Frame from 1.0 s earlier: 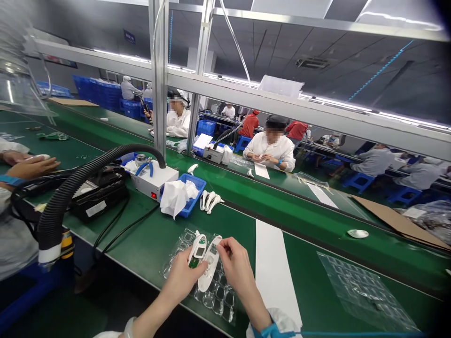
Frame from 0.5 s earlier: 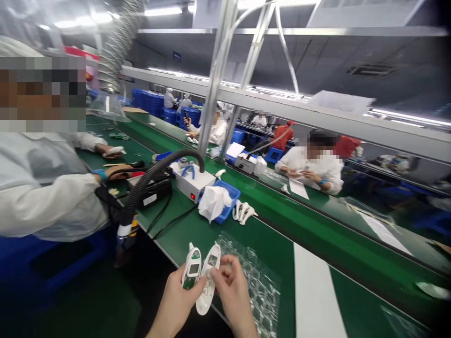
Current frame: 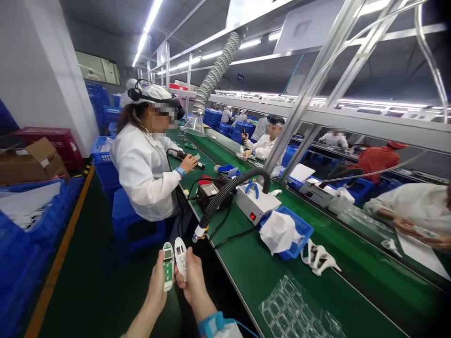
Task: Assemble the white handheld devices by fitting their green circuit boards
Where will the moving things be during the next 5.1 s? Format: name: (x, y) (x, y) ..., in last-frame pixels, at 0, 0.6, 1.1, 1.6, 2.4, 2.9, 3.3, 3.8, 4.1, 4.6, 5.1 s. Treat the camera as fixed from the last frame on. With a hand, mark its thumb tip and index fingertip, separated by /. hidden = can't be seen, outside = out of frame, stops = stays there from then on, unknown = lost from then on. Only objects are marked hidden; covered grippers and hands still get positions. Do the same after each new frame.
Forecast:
white device body with green circuit board: (168, 266) (173, 263) (186, 282) (206, 311) outside outside outside outside outside outside outside
white device front cover: (181, 260) (184, 260) (215, 297) (234, 331) outside outside outside outside outside outside outside
left hand: (166, 249)/(175, 262) (171, 248)/(183, 256) (183, 262)/(192, 272) (197, 288)/(207, 286) outside/(273, 327) unknown
right hand: (191, 243)/(180, 260) (193, 247)/(182, 260) (223, 284)/(208, 297) (247, 317)/(221, 312) outside/(261, 335) outside outside outside outside outside outside

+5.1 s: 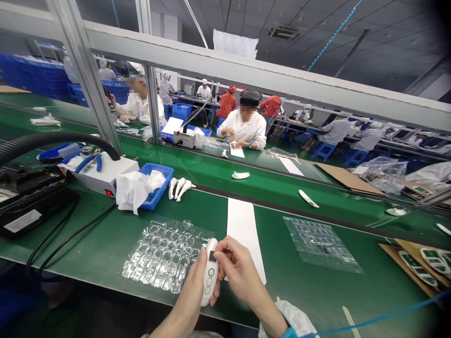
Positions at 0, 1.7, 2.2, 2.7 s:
white device body with green circuit board: (209, 273) (234, 158) stops
white device body with green circuit board: (240, 175) (228, 168) (275, 187) (229, 187)
white device front cover: (308, 198) (308, 198) (275, 180) (217, 161)
right hand: (216, 251)/(217, 260) (231, 174)/(233, 172) (278, 192)/(279, 191) (237, 198)/(235, 200)

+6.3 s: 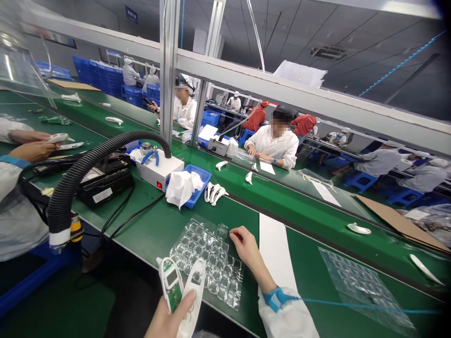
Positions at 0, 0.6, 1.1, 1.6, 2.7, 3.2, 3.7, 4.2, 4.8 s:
white device body with green circuit board: (171, 284) (184, 251) (186, 251) (189, 256) (111, 288) (15, 306) (6, 311) (44, 303) (88, 285)
white device front cover: (192, 299) (200, 256) (202, 261) (205, 270) (141, 286) (48, 287) (35, 293) (82, 282) (118, 277)
small clear display lens: hidden (229, 245) (234, 247) (211, 253) (144, 263) hidden hidden hidden hidden
left hand: (190, 290)/(183, 283) (202, 257)/(198, 273) (204, 259)/(202, 268) (209, 264)/(206, 272) (116, 287)/(129, 278) (1, 296)/(46, 291) outside/(32, 300) (52, 285)/(70, 297) (115, 280)/(109, 299)
right hand: (232, 232)/(229, 235) (230, 243)/(229, 249) (236, 246)/(234, 251) (216, 249)/(217, 258) (138, 281)/(133, 293) (51, 266)/(47, 290) (41, 272)/(42, 295) (88, 267)/(79, 292) (173, 195)/(175, 189)

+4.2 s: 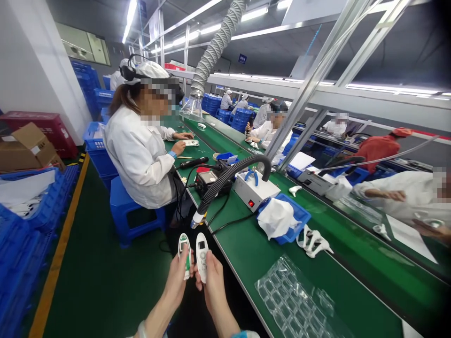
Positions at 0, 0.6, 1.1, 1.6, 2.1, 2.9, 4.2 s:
white device body with green circuit board: (185, 256) (214, 266) (218, 272) (224, 284) (222, 297) (220, 303) (224, 306)
white device front cover: (202, 257) (232, 276) (235, 283) (243, 303) (239, 323) (235, 337) (244, 332)
white wiping cloth: (276, 218) (276, 215) (280, 217) outside outside (239, 296) (298, 228)
left hand: (191, 247)/(194, 263) (233, 278)/(222, 288) (238, 282)/(229, 292) (241, 300)/(233, 307) (237, 317)/(231, 322) (235, 326)/(230, 327) (243, 325)/(235, 335)
right hand: (209, 249)/(198, 263) (286, 225)/(284, 218) (299, 210)/(294, 213) (242, 286)/(252, 288) (250, 291)/(253, 303) (250, 297)/(249, 289) (322, 224)/(316, 225)

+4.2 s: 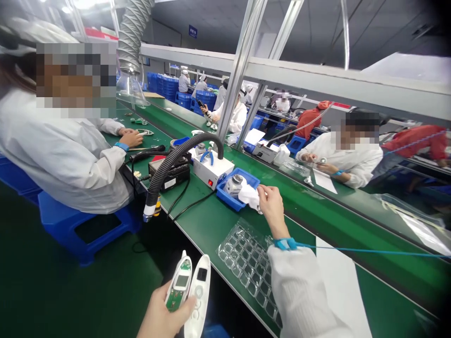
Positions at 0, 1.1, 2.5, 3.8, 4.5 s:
white device body with green circuit board: (179, 284) (302, 289) outside outside (444, 332)
white device front cover: (199, 297) (245, 287) outside (333, 321) (327, 305)
left hand: (197, 292)/(190, 303) (249, 276)/(242, 264) outside (329, 290)/(344, 333) (341, 304)/(331, 320)
right hand: (260, 187)/(258, 188) (243, 299)/(238, 277) (366, 313)/(349, 304) (346, 305)/(350, 318) (337, 297)/(336, 304)

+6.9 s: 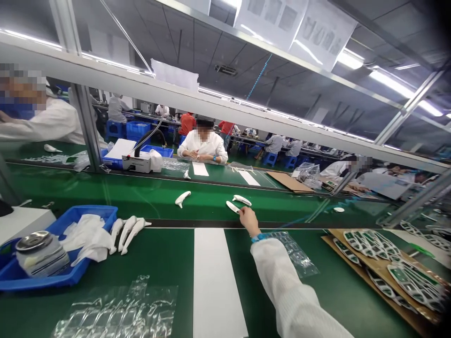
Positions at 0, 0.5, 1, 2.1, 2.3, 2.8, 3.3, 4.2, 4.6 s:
white device body with green circuit board: (242, 200) (232, 193) (125, 231) hidden hidden hidden hidden hidden hidden
white device front cover: (233, 207) (232, 201) (176, 249) hidden hidden hidden hidden hidden hidden
right hand: (238, 212)/(241, 211) (237, 202)/(239, 199) (206, 241)/(196, 235) outside outside outside outside (140, 300)/(136, 312) (130, 318)/(130, 330)

